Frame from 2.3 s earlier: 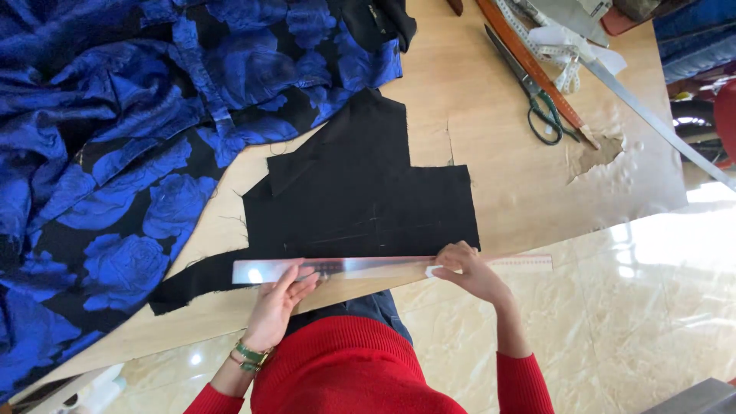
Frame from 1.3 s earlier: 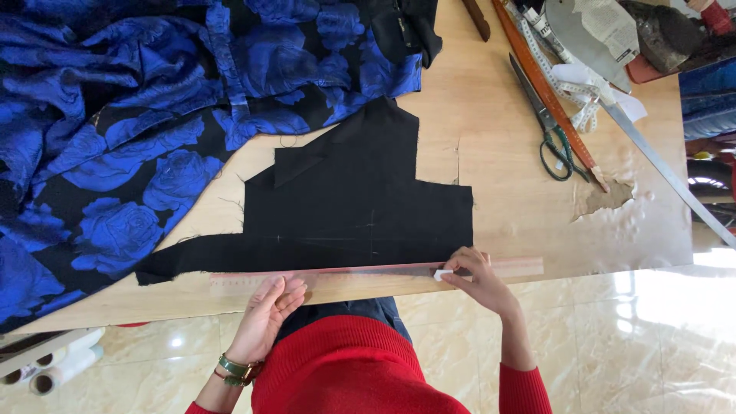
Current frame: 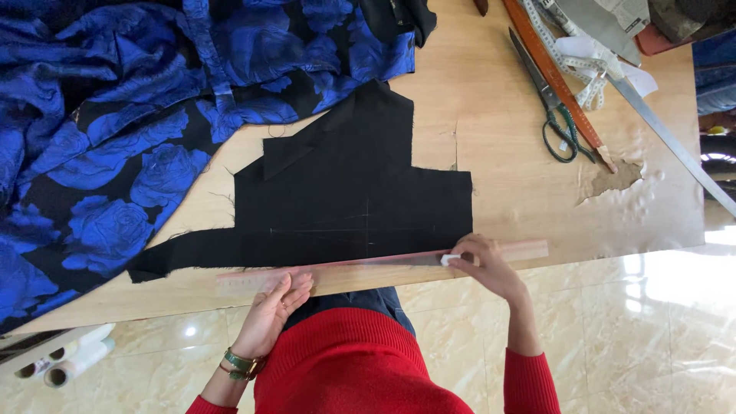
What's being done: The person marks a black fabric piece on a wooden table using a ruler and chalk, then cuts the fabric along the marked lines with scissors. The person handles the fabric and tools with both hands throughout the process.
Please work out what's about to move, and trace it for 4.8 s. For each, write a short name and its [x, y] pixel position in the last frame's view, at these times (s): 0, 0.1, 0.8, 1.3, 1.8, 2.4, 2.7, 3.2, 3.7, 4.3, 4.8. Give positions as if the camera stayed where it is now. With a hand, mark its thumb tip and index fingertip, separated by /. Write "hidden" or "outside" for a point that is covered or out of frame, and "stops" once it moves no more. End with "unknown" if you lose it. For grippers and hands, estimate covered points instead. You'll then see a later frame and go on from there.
clear plastic ruler with red edge: [383, 267] [385, 269] [149, 178] [265, 237] [268, 226] [270, 224] [270, 223] [263, 224] [259, 227] [272, 218] [245, 134]
white tailor's chalk: [449, 260] [437, 269] [440, 264] [444, 262] [442, 255] [444, 246] [445, 237] [443, 231] [444, 228] [460, 242] [401, 249]
left hand: [288, 278]/[303, 271] [292, 275]/[306, 266] [44, 85]/[112, 102] [303, 234]/[272, 233] [303, 227]/[274, 218] [303, 226]/[276, 218] [302, 224]/[275, 217] [302, 225]/[275, 217] [304, 226]/[275, 217] [272, 215]/[270, 203] [164, 209]/[163, 223]
right hand: [447, 260]/[449, 262] [434, 269]/[437, 272] [437, 267]/[440, 268] [446, 267]/[446, 268] [444, 257]/[445, 258] [449, 245]/[449, 243] [450, 238]/[449, 235] [448, 230]/[448, 228] [447, 232]/[448, 231] [468, 245]/[466, 245] [409, 252]/[409, 258]

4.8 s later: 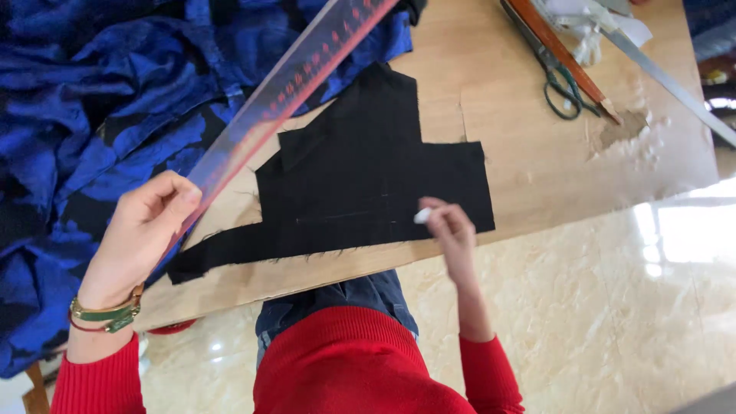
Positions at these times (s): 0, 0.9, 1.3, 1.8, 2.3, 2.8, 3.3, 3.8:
clear plastic ruler with red edge: [262, 115] [382, 264] [381, 256] [359, 259] [355, 254] stops
white tailor's chalk: [422, 215] [464, 240] [456, 227] [484, 185] [468, 190] [464, 187] [466, 194] [451, 201]
left hand: [196, 194]/[197, 208] [313, 293]/[320, 288] [340, 275]/[343, 268] [333, 271]/[330, 271] [334, 262]/[330, 261] [332, 261]/[327, 260] stops
right hand: [430, 217]/[430, 222] [464, 241]/[467, 237] [457, 226]/[460, 223] [485, 187]/[486, 181] [469, 193]/[470, 188] [467, 188]/[467, 185] [467, 196]/[467, 193] [452, 202]/[452, 202]

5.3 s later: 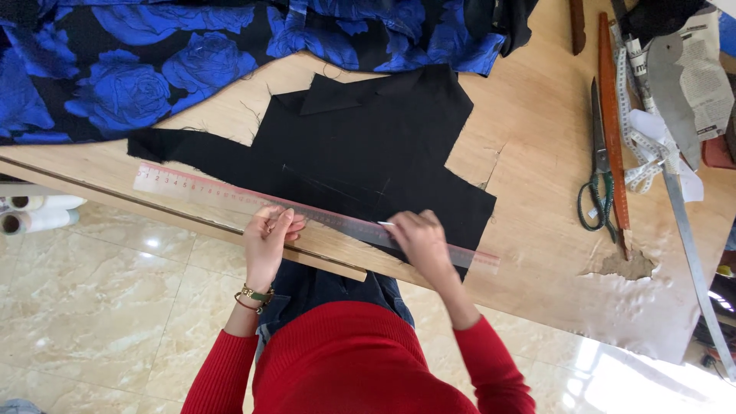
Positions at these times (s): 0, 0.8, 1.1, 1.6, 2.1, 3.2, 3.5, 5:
clear plastic ruler with red edge: [316, 221] [319, 219] [320, 220] [320, 230] [379, 214] [386, 210] stops
white tailor's chalk: [385, 224] [381, 219] [379, 222] [449, 283] [483, 294] [487, 278] [453, 237] [424, 206]
left hand: [290, 211]/[287, 210] [292, 211]/[290, 213] [292, 211]/[290, 214] [300, 221]/[297, 224] [353, 210]/[343, 214] [381, 241]/[385, 209] [384, 245]/[388, 211] [409, 267]/[422, 235]
right hand: [386, 227]/[390, 230] [378, 220]/[380, 219] [377, 223]/[381, 224] [449, 284]/[452, 280] [483, 292]/[484, 292] [490, 277]/[492, 279] [454, 236]/[456, 234] [422, 208]/[426, 207]

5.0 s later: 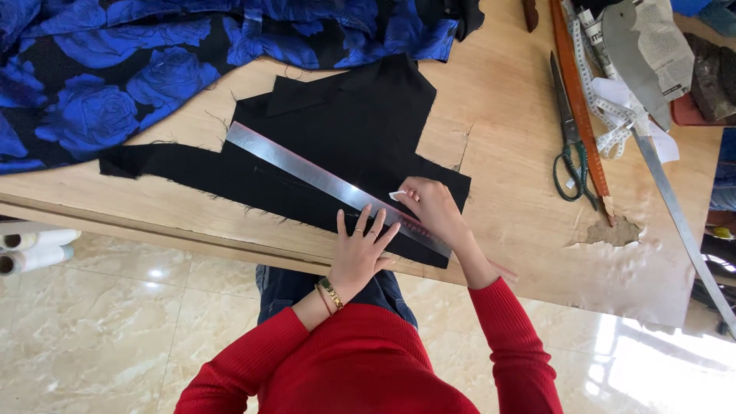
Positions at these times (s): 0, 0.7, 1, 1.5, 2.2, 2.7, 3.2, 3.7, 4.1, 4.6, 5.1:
clear plastic ruler with red edge: [366, 204] [366, 202] [363, 204] [357, 218] [367, 211] [364, 204] [362, 202] [365, 201] [362, 204] [350, 226] [261, 244]
white tailor's chalk: [397, 195] [440, 228] [452, 241] [434, 261] [435, 244] [434, 240] [394, 201] [384, 196] [450, 246] [414, 262] [339, 269]
left hand: [391, 259]/[399, 225] [392, 258]/[402, 226] [387, 260]/[396, 227] [387, 278]/[389, 241] [391, 263]/[393, 226] [387, 252]/[391, 221] [386, 253]/[391, 219] [387, 253]/[394, 218] [383, 225]/[379, 206] [365, 242]/[358, 226] [197, 233]/[199, 216]
right hand: [395, 198]/[399, 197] [441, 229]/[443, 228] [450, 245]/[457, 244] [433, 264]/[437, 261] [434, 245]/[439, 243] [433, 241]/[439, 241] [388, 203]/[392, 201] [379, 201]/[382, 203] [449, 247]/[451, 244] [412, 265]/[416, 263] [336, 269]/[341, 270]

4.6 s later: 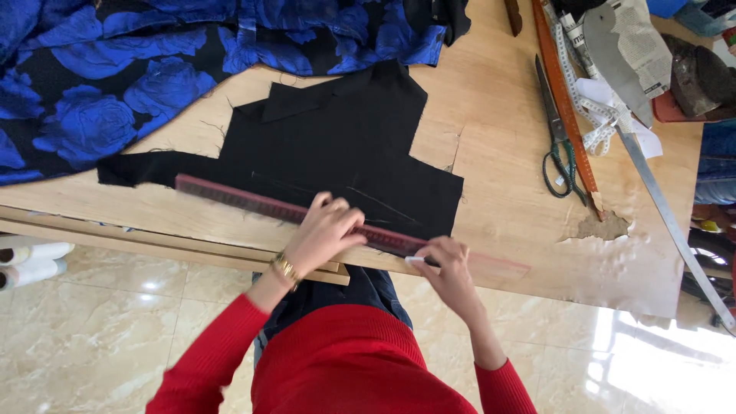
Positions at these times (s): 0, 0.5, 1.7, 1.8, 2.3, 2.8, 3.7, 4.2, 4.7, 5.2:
clear plastic ruler with red edge: [351, 228] [263, 248] [244, 197] [245, 197] [253, 193] [243, 184] [232, 165] [257, 32] [277, 125] [298, 148]
white tailor's chalk: [414, 261] [341, 270] [355, 221] [353, 219] [318, 206] [384, 195] [341, 240] [415, 223] [421, 235] [400, 228]
left hand: [366, 243]/[359, 227] [200, 238]/[201, 222] [203, 187]/[198, 175] [202, 184]/[198, 174] [204, 176]/[200, 168] [185, 179]/[175, 179] [179, 136]/[172, 131] [252, 40]/[279, 62] [282, 133]/[314, 123] [295, 151]/[322, 151]
right hand: [412, 264]/[417, 262] [338, 270]/[343, 270] [354, 223]/[355, 225] [351, 222]/[353, 223] [319, 209]/[320, 211] [383, 196]/[386, 196] [341, 243]/[346, 240] [418, 224]/[413, 225] [426, 237]/[426, 238] [403, 230]/[408, 233]

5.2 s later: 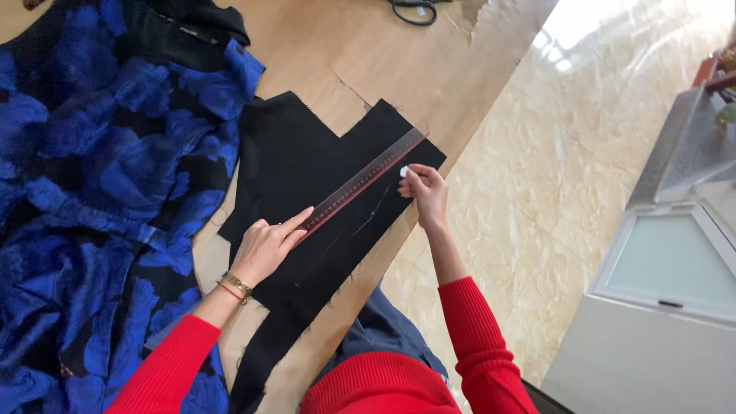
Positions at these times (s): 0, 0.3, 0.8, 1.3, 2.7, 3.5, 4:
clear plastic ruler with red edge: [301, 230] [297, 229] [296, 229] [297, 232] [302, 243] stops
white tailor's chalk: [405, 171] [409, 165] [407, 163] [394, 170] [348, 209] [357, 200] [338, 268]
left hand: [303, 233]/[314, 209] [299, 230]/[311, 206] [298, 232]/[311, 207] [301, 233]/[314, 207] [307, 242]/[316, 214] [305, 253]/[312, 224] [300, 257]/[302, 227]
right hand: [409, 170]/[412, 166] [413, 163]/[417, 161] [409, 160]/[413, 160] [398, 166]/[403, 166] [350, 207]/[354, 204] [359, 197]/[362, 195] [339, 269]/[335, 256]

